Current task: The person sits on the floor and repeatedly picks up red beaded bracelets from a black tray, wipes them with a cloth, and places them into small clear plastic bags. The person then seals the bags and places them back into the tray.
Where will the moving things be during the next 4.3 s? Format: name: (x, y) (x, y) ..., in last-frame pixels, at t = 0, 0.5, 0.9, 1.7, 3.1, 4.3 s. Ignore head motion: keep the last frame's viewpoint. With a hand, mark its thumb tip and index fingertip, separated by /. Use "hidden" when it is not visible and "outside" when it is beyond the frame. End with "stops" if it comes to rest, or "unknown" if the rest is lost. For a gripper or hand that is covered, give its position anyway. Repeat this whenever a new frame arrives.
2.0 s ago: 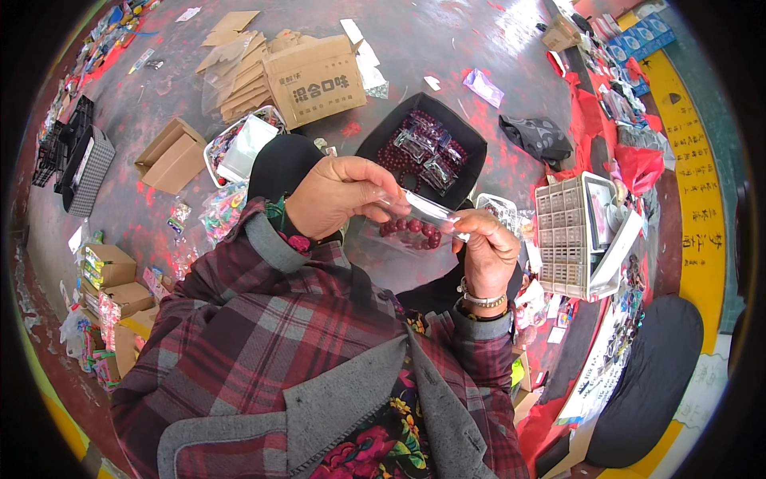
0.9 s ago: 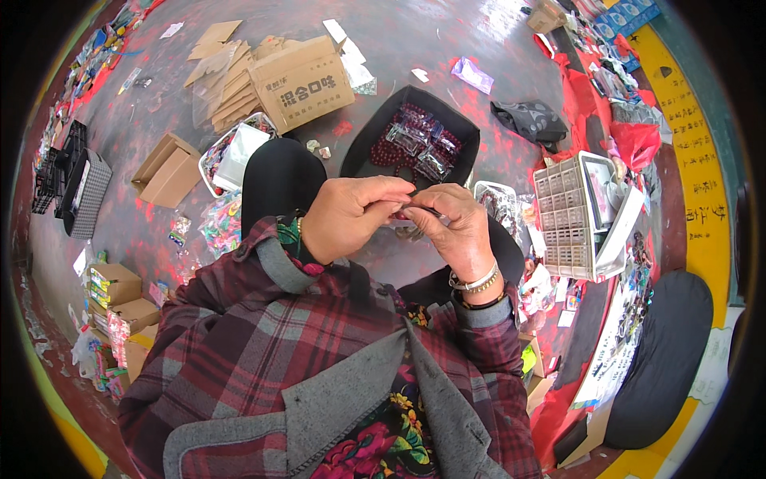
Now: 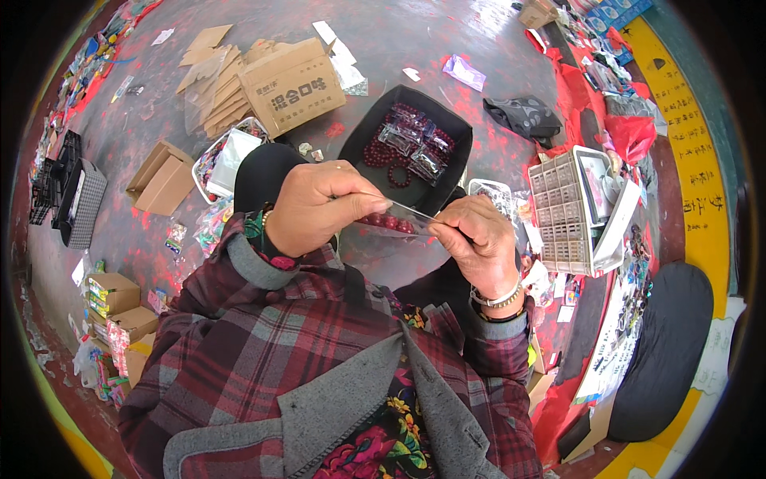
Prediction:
clear plastic bag containing a red bead bracelet: (395, 220) (390, 228) (393, 231) (402, 232) (392, 228) (415, 193)
left hand: (376, 203)/(378, 203) (363, 194)/(369, 209) (361, 181)/(374, 191) (395, 203)/(403, 174) (403, 191)/(391, 189) (391, 190)/(399, 192)
right hand: (430, 232)/(443, 225) (438, 239)/(444, 228) (467, 242)/(459, 184) (420, 218)/(413, 213) (399, 236)/(397, 226) (445, 199)/(434, 197)

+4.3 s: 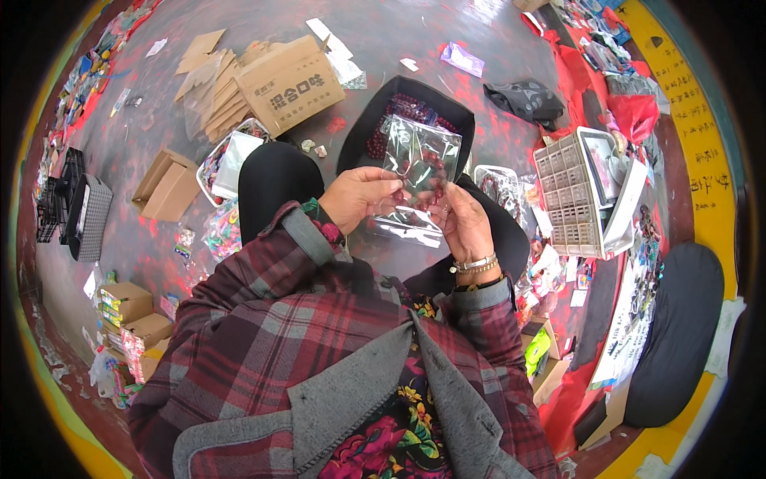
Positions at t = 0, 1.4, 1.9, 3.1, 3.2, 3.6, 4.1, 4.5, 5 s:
clear plastic bag containing a red bead bracelet: (418, 182) (415, 161) (447, 199) (412, 197) (412, 196) (412, 190) (397, 176) (400, 202) (411, 204)
left hand: (393, 180)/(401, 182) (418, 208)/(426, 205) (415, 249)/(416, 251) (381, 190)/(393, 191) (382, 191)/(394, 192) (384, 195)/(393, 179) (382, 181)/(392, 172) (387, 197)/(399, 188) (389, 199)/(390, 200)
right hand: (448, 186)/(437, 184) (451, 188)/(451, 193) (454, 199)/(458, 202) (452, 199)/(446, 198) (449, 202)/(445, 201) (449, 201)/(446, 204) (422, 199)/(417, 197) (446, 194)/(425, 188) (431, 201)/(425, 197)

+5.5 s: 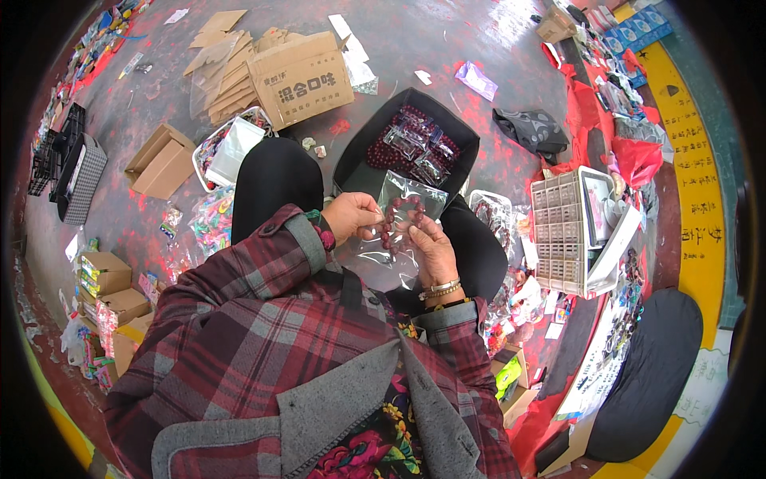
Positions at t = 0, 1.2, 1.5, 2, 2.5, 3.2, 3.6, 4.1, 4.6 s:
clear plastic bag containing a red bead bracelet: (402, 223) (399, 202) (379, 197) (396, 177) (515, 225) (487, 296) (490, 299) hidden hidden
left hand: (381, 215)/(377, 215) (383, 204)/(389, 204) (377, 195)/(387, 201) (388, 176)/(408, 174) (395, 204)/(405, 213) (391, 218)/(397, 229) (389, 225)/(394, 234) (375, 168)/(371, 190) (201, 176)/(209, 176)
right hand: (413, 227)/(411, 214) (404, 236)/(400, 223) (396, 236)/(390, 224) (422, 220)/(421, 198) (527, 259)/(528, 253) (493, 311)/(493, 310) (481, 329)/(482, 332) (505, 244)/(501, 238) (475, 234)/(477, 231)

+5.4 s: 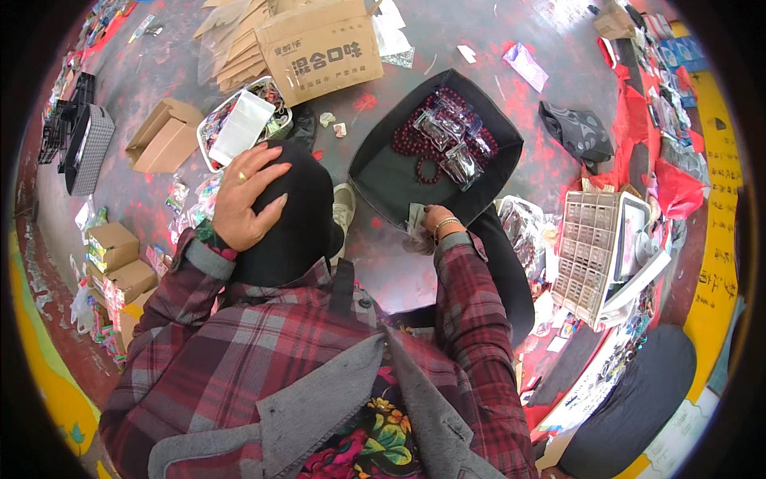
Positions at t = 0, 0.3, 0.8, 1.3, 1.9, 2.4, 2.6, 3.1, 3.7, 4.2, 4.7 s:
red bead bracelet: (427, 169) (427, 169) (429, 203) (437, 178) (499, 257) (484, 297) (470, 309) (343, 326) (412, 280) (420, 348) (418, 296)
pinkish-grey cloth: (418, 228) (414, 230) (413, 246) (426, 215) (440, 259) (448, 315) (440, 315) (384, 240) (356, 284) (370, 356) (395, 302)
left hand: (279, 198)/(285, 166) (273, 195)/(280, 164) (273, 193)/(281, 163) (272, 194)/(279, 164) (410, 254)/(426, 199) (410, 289)/(442, 266) (420, 285)/(435, 283) (432, 223)/(441, 201) (382, 198)/(429, 226) (396, 332)/(449, 282) (422, 369)/(435, 293)
right hand: (426, 218)/(424, 211) (415, 205)/(420, 187) (427, 218)/(429, 216) (435, 183)/(431, 185) (504, 288)/(501, 252) (505, 323)/(496, 288) (492, 333)/(486, 298) (354, 327)/(362, 321) (393, 297)/(398, 280) (440, 255)/(431, 245) (507, 266)/(476, 240)

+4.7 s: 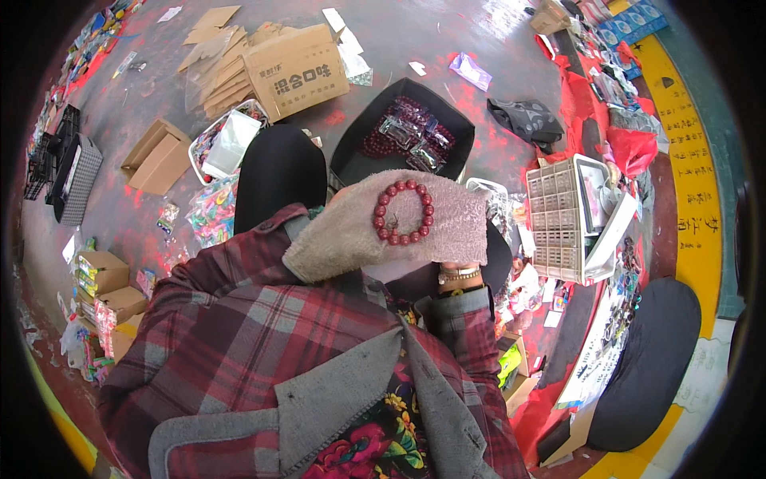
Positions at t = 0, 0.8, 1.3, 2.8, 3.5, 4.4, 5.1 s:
pinkish-grey cloth: (385, 228) (405, 235) (404, 237) (407, 226) (416, 232) (415, 223) (423, 233)
left hand: (420, 248)/(414, 186) (398, 197)/(415, 214) (398, 207)/(417, 217) (380, 186)/(397, 204) (396, 210)/(404, 220) (380, 190)/(402, 189) (387, 195)/(390, 184)
right hand: (474, 199)/(442, 185) (441, 185)/(406, 190) (452, 180)/(416, 190) (432, 209)/(432, 190) (415, 217)/(418, 199) (443, 199)/(437, 188) (396, 235)/(419, 208)

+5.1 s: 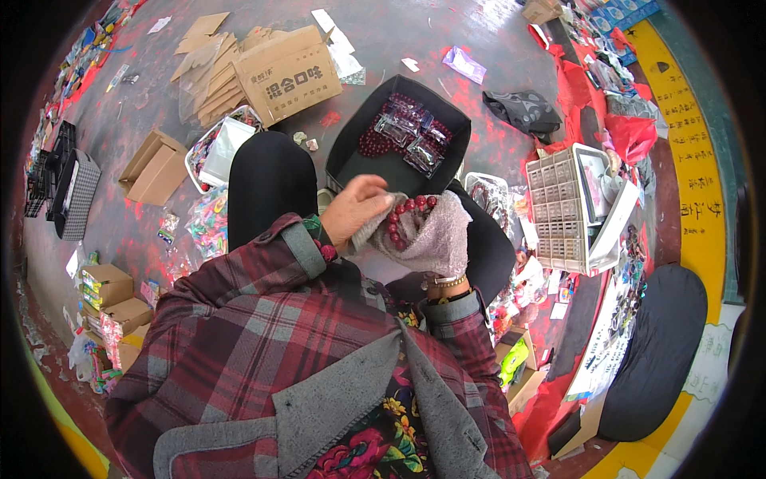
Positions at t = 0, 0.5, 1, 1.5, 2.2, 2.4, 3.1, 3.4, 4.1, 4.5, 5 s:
red bead bracelet: (410, 220) (388, 242) (395, 232) (395, 226) (399, 229) (391, 242) (394, 241) (393, 238) (393, 238) (399, 231) (400, 238)
left hand: (386, 196)/(389, 185) (404, 228)/(403, 216) (399, 216)/(400, 212) (391, 203)/(399, 207) (393, 209)/(405, 227) (397, 214)/(399, 235) (397, 216)/(398, 238) (395, 211)/(400, 233) (394, 220)/(403, 236) (389, 211)/(398, 225) (392, 209)/(396, 233)
right hand: (396, 237)/(419, 208) (396, 231)/(412, 220) (399, 228)/(412, 209) (385, 240)/(399, 208) (438, 205)/(409, 210) (406, 223)/(403, 214) (411, 216)/(407, 209) (448, 208)/(409, 220) (402, 229)/(401, 209) (422, 200)/(405, 214) (420, 207)/(413, 212)

